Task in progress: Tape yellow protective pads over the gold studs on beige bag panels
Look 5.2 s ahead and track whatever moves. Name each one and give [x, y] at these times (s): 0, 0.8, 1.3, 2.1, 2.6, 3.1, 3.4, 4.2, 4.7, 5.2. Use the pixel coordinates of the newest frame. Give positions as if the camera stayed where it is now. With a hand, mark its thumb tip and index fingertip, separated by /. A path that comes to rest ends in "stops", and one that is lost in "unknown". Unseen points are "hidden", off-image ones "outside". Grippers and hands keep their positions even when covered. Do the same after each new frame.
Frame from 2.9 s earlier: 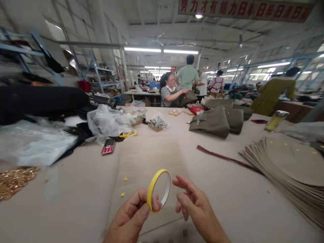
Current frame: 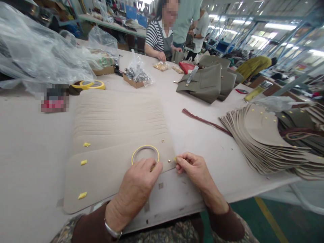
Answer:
yellow tape roll: [145, 159] [145, 158] [145, 158] [141, 165] [143, 160] [144, 158] [143, 158] [138, 155] [138, 160] [144, 157]
beige bag panel: [120, 172] [120, 172] [118, 176] [116, 180] [116, 180] [116, 180] [116, 180] [114, 182] [112, 183] [112, 183]
left hand: [157, 171]/[160, 173] [155, 173]/[157, 175] [155, 173]/[157, 175] [152, 176]/[155, 162] [151, 169]/[156, 171] [152, 172]/[154, 174] [151, 172]/[154, 173] [146, 167]/[154, 161] [149, 172]/[152, 159] [155, 166]/[157, 169]
right hand: [177, 157]/[177, 162] [171, 160]/[172, 159] [170, 160]/[169, 163] [160, 173]/[155, 176] [162, 155]/[162, 159] [163, 147]/[159, 150] [163, 146]/[164, 143] [163, 156]/[162, 159] [158, 167]/[152, 172] [164, 155]/[162, 159]

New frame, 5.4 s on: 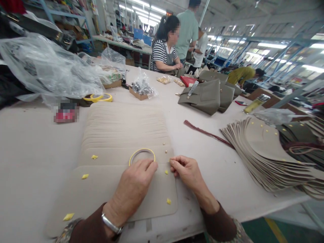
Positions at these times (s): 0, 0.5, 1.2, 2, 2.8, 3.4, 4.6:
yellow tape roll: [142, 161] [142, 165] [143, 168] [143, 165] [148, 165] [148, 163] [135, 154]
beige bag panel: [116, 197] [116, 207] [117, 211] stops
beige bag panel: [130, 156] [127, 169] [127, 169] [129, 174] [130, 174] [130, 174] [128, 177]
beige bag panel: [130, 145] [130, 145] [130, 145] [130, 145] [130, 145] [130, 145] [126, 164]
left hand: [155, 172]/[156, 174] [153, 175]/[154, 180] [153, 178]/[154, 183] [153, 175]/[158, 166] [158, 173]/[159, 179] [157, 179]/[158, 179] [144, 163]/[147, 164]
right hand: [171, 161]/[169, 163] [171, 173]/[171, 176] [172, 173]/[171, 170] [169, 178]/[167, 181] [164, 170]/[164, 175] [168, 160]/[167, 164] [172, 165]/[170, 165]

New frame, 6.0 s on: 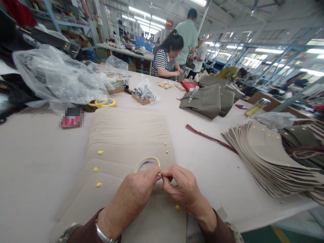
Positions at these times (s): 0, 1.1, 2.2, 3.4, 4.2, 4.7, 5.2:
yellow tape roll: [147, 169] [141, 165] [143, 164] [146, 162] [146, 162] [134, 150] [143, 156]
beige bag panel: [135, 175] [132, 179] stops
beige bag panel: [134, 157] [131, 163] [132, 171] stops
left hand: [158, 177]/[160, 179] [152, 174]/[152, 180] [153, 173]/[157, 164] [157, 174]/[159, 177] [154, 172]/[156, 175] [144, 158]/[147, 159] [152, 165]/[157, 157]
right hand: [167, 176]/[162, 181] [170, 174]/[169, 179] [169, 178]/[168, 184] [169, 159]/[170, 163] [169, 158]/[171, 158] [168, 160]/[165, 162] [167, 165]/[163, 163]

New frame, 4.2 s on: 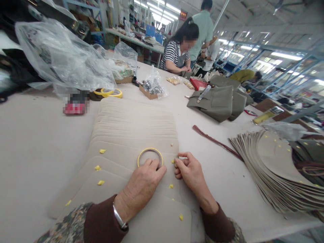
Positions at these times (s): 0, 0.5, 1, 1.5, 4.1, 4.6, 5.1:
yellow tape roll: [150, 161] [139, 146] [150, 156] [151, 160] [165, 160] [154, 161] [157, 156]
left hand: [158, 173]/[160, 176] [150, 156]/[152, 158] [159, 166]/[164, 159] [160, 171]/[163, 166] [164, 170]/[171, 156] [164, 171]/[167, 163] [167, 165]/[167, 169]
right hand: [175, 160]/[176, 159] [174, 162]/[170, 163] [174, 168]/[170, 165] [169, 168]/[163, 169] [175, 164]/[170, 162] [171, 169]/[166, 172] [174, 157]/[174, 161]

